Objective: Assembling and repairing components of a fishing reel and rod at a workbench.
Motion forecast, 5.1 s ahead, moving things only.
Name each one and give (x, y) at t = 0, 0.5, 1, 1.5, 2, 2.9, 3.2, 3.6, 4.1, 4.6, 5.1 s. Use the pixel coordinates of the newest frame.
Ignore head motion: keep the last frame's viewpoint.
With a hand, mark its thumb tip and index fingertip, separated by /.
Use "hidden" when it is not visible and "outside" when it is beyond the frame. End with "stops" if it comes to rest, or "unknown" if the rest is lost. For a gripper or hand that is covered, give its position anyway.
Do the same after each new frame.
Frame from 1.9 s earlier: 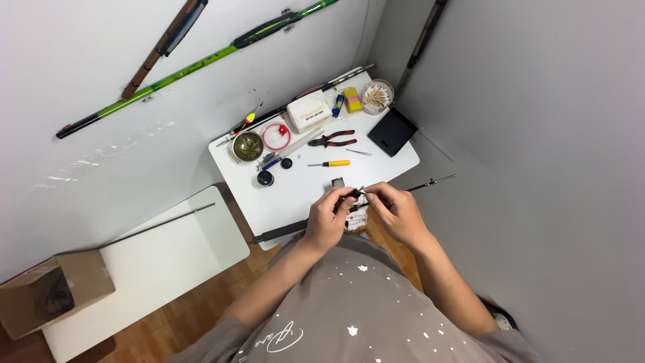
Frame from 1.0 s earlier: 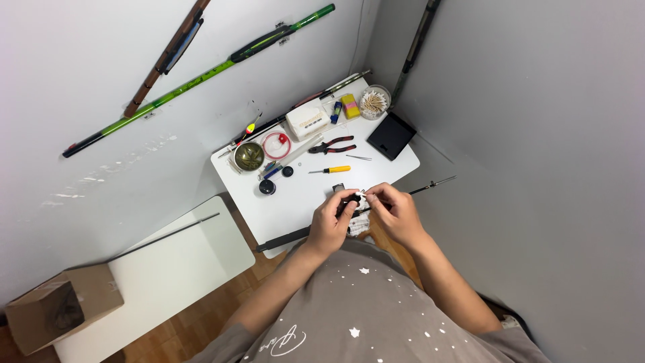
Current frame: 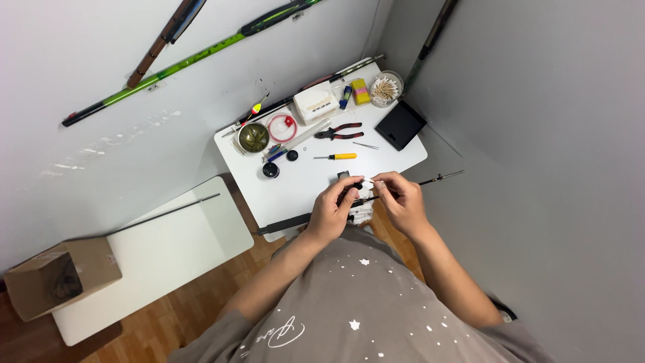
right hand: (379, 182)/(376, 180) (379, 182)/(376, 181) (374, 186)/(372, 185) (368, 189)/(368, 190) stops

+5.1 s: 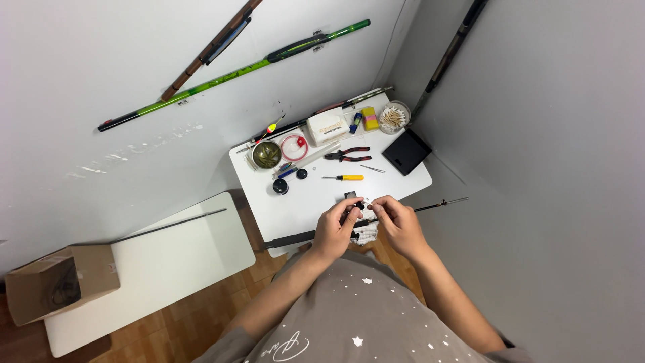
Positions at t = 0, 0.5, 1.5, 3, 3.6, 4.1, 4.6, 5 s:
left hand: (358, 209)/(361, 200) (356, 209)/(361, 199) (355, 207)/(360, 199) (363, 215)/(363, 207) (363, 213)/(358, 205) (361, 207)/(357, 198) (358, 204)/(355, 183) (358, 203)/(354, 184)

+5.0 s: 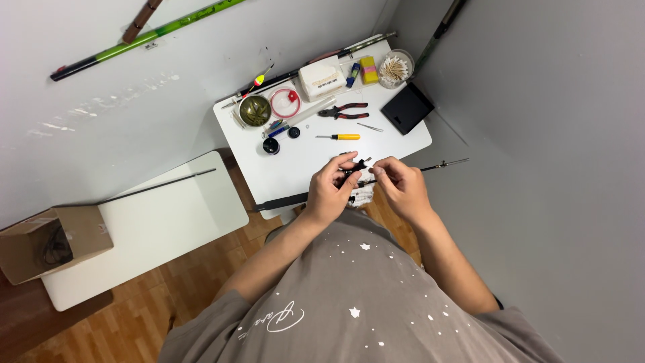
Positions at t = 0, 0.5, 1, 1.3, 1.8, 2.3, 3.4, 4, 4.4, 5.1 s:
black fishing reel handle: (349, 173) (354, 169) (356, 170) (354, 171) (352, 165) (353, 167) (356, 166) stops

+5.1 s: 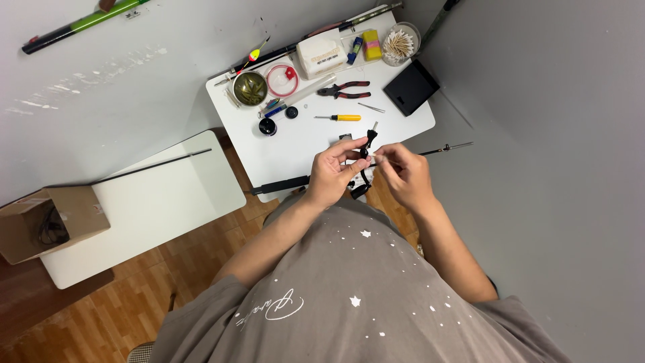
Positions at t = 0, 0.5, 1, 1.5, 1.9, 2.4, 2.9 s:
cotton swab: (383, 159) (385, 160) (382, 157) (392, 148) (388, 149) (389, 149) (383, 153)

